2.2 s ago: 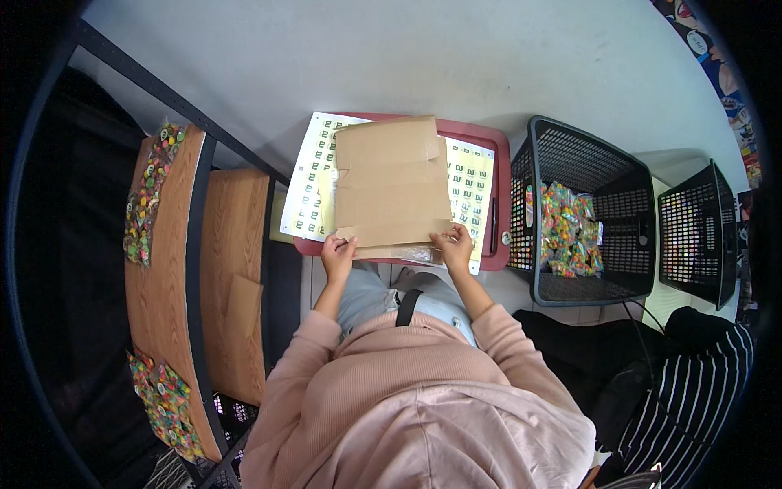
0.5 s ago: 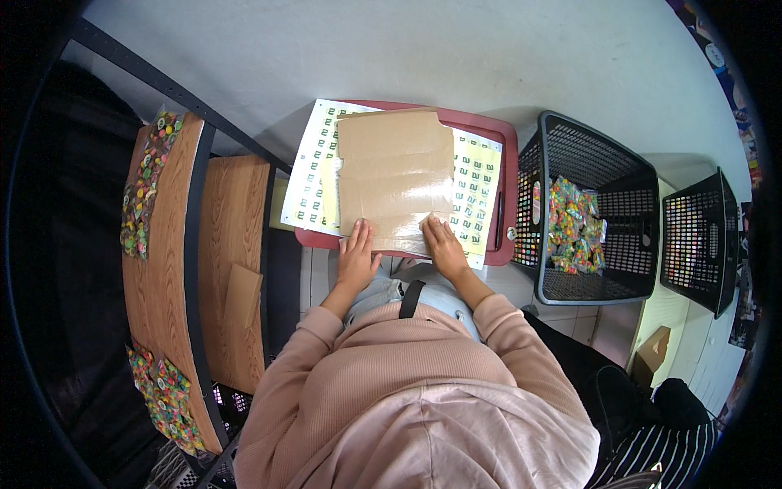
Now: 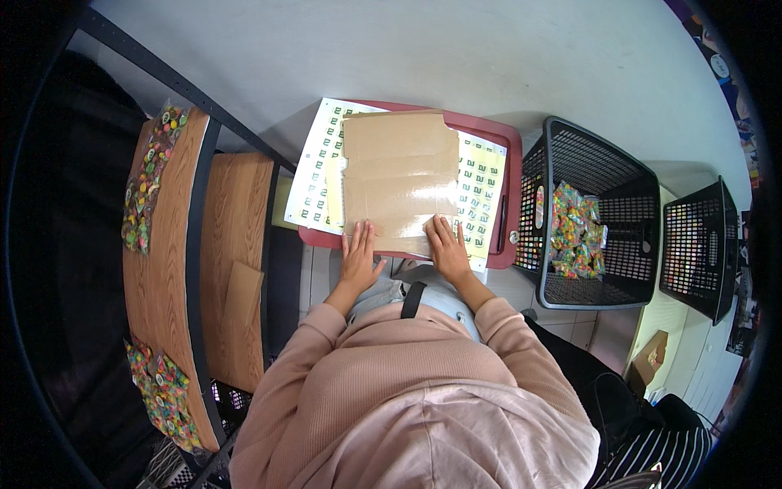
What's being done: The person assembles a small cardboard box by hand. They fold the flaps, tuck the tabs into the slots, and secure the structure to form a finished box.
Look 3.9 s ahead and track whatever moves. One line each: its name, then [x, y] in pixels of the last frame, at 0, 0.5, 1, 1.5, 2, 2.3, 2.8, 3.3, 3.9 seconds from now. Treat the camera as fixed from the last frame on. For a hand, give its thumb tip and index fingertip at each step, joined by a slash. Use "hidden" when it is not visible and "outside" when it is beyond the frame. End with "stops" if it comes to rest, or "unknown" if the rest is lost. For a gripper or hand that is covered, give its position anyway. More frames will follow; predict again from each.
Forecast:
left hand: [383, 262]/[372, 227] [379, 261]/[372, 225] [381, 267]/[371, 224] [367, 228]/[356, 217] [362, 234]/[357, 230] [364, 238]/[355, 230] [362, 226]/[341, 212] [361, 229]/[343, 212] [356, 225]/[339, 217]
right hand: [430, 248]/[430, 224] [421, 250]/[434, 216] [419, 250]/[434, 215] [436, 227]/[444, 224] [440, 233]/[446, 233] [441, 235]/[447, 232] [446, 220]/[466, 213] [440, 231]/[458, 220] [441, 230]/[452, 216]

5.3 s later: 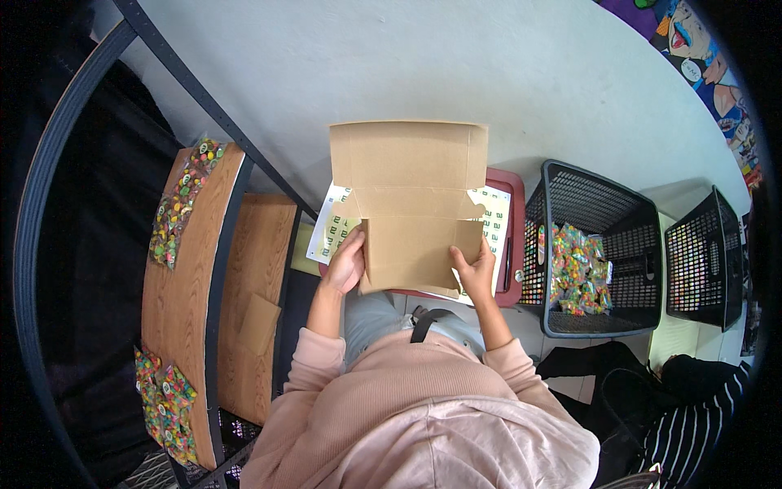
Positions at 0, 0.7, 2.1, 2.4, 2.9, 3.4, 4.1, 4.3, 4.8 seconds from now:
brown cardboard box blank: [413, 208] [401, 210] [414, 220] [419, 227] [416, 227] [409, 222] [411, 230] [410, 232] [387, 223]
left hand: [360, 230]/[374, 219] [369, 242]/[379, 233] [364, 241]/[378, 247] [372, 243]/[384, 246] [363, 242]/[382, 246] [362, 239]/[381, 246] [352, 245]/[376, 244] [356, 249]/[378, 249] [343, 250]/[363, 256]
right hand: [453, 249]/[462, 232] [501, 226]/[467, 216] [501, 243]/[457, 231] [481, 254]/[448, 245] [450, 256]/[439, 257] [449, 268]/[453, 288] [463, 252]/[436, 270] [475, 249]/[441, 262] [447, 269]/[436, 284]

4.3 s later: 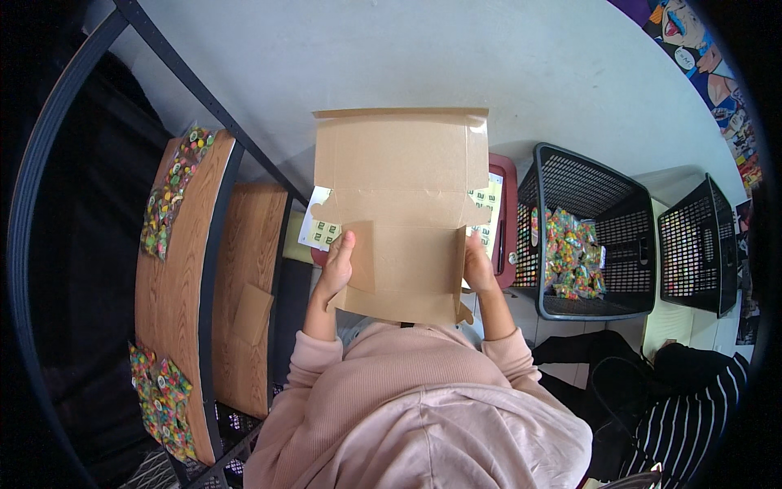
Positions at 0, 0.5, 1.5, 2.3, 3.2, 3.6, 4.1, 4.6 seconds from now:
brown cardboard box blank: [402, 213] [378, 204] [393, 206] [407, 234] stops
left hand: [348, 230]/[369, 231] [334, 232]/[355, 238] [340, 229]/[352, 248] [371, 263]/[371, 244] [369, 240]/[356, 228] [368, 237]/[354, 223] [374, 238]/[356, 218] [379, 254]/[375, 243]
right hand: [468, 228]/[434, 243] [440, 248]/[429, 265] [447, 226]/[435, 247] [446, 258]/[449, 240] [439, 240]/[454, 235] [442, 239]/[454, 232] [400, 250]/[385, 231] [395, 252]/[383, 231]

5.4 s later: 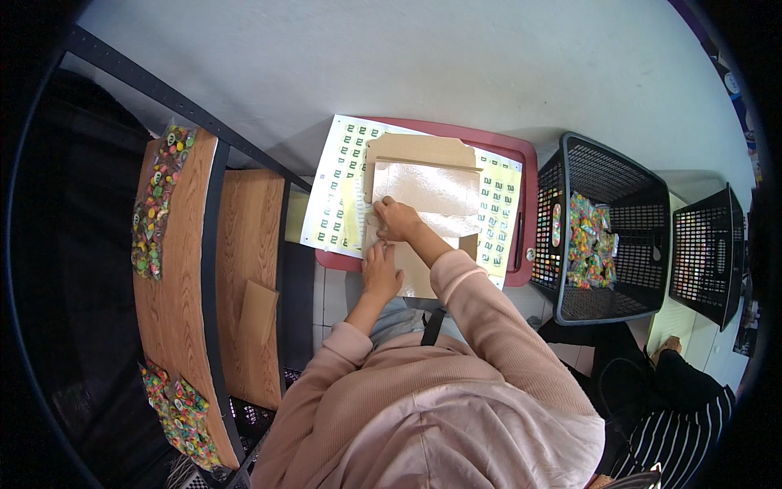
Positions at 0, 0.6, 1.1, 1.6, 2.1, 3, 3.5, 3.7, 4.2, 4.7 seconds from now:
left hand: [400, 273]/[392, 246] [401, 275]/[389, 243] [390, 244]/[377, 225] [386, 244]/[376, 221] [394, 253]/[395, 221] [382, 239]/[389, 217] [383, 238]/[389, 217] [383, 239]/[390, 216] [396, 247]/[407, 221] [449, 285]/[460, 257]
right hand: [382, 232]/[379, 210] [380, 216]/[377, 207] [386, 217]/[382, 209] [401, 238]/[394, 219] [414, 236]/[405, 209] [410, 235]/[403, 216] [407, 238]/[402, 218] [422, 243]/[420, 221] [463, 247]/[481, 235] [465, 246]/[477, 235]

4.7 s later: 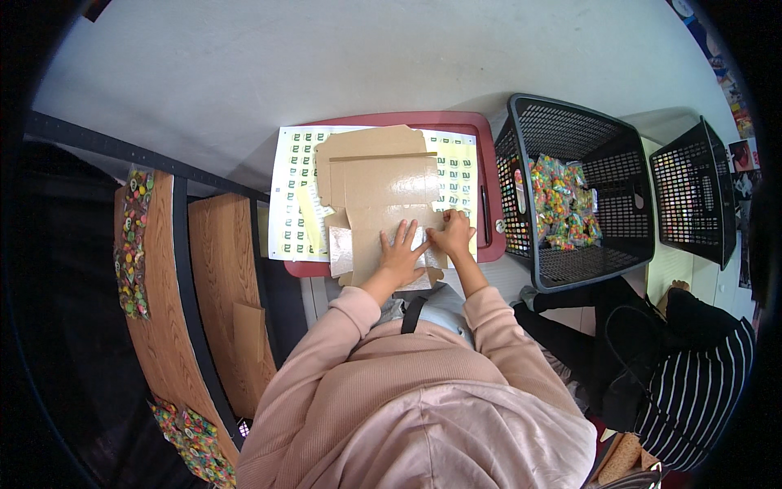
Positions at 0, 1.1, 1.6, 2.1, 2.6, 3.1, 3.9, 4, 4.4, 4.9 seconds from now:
left hand: [423, 272]/[429, 241] [425, 276]/[428, 242] [417, 275]/[419, 233] [419, 274]/[419, 237] [419, 273]/[428, 241] [419, 271]/[424, 241] [350, 200]/[327, 186] [347, 200]/[326, 187] [342, 192]/[338, 180] [341, 195]/[321, 183]
right hand: [432, 229]/[444, 216] [436, 234]/[430, 222] [412, 233]/[424, 212] [417, 232]/[422, 210] [432, 231]/[427, 207] [427, 234]/[422, 217] [431, 194]/[442, 183] [429, 192]/[441, 182] [436, 182]/[443, 179] [428, 183]/[437, 178]

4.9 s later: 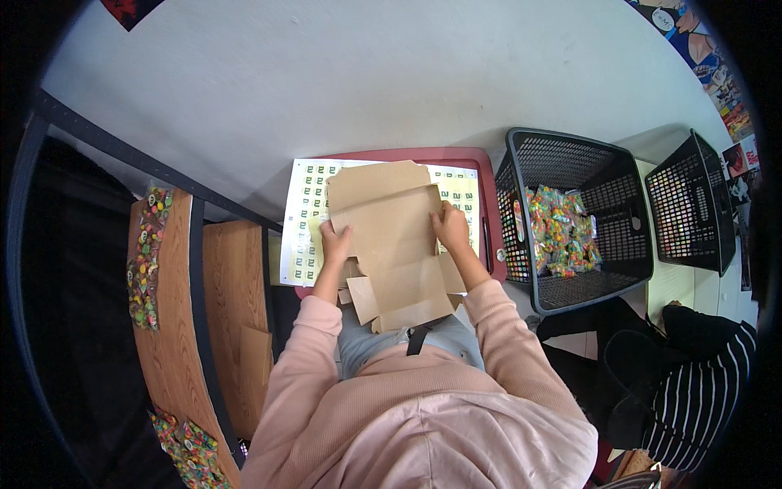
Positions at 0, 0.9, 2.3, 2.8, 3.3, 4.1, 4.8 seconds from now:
left hand: [352, 226]/[333, 214] [417, 262]/[419, 214] unknown
right hand: [434, 216]/[442, 211] [430, 228]/[436, 215] [434, 219]/[421, 204] [446, 245]/[431, 236] [433, 238]/[425, 235] [379, 242]/[370, 213] [378, 242]/[374, 201]

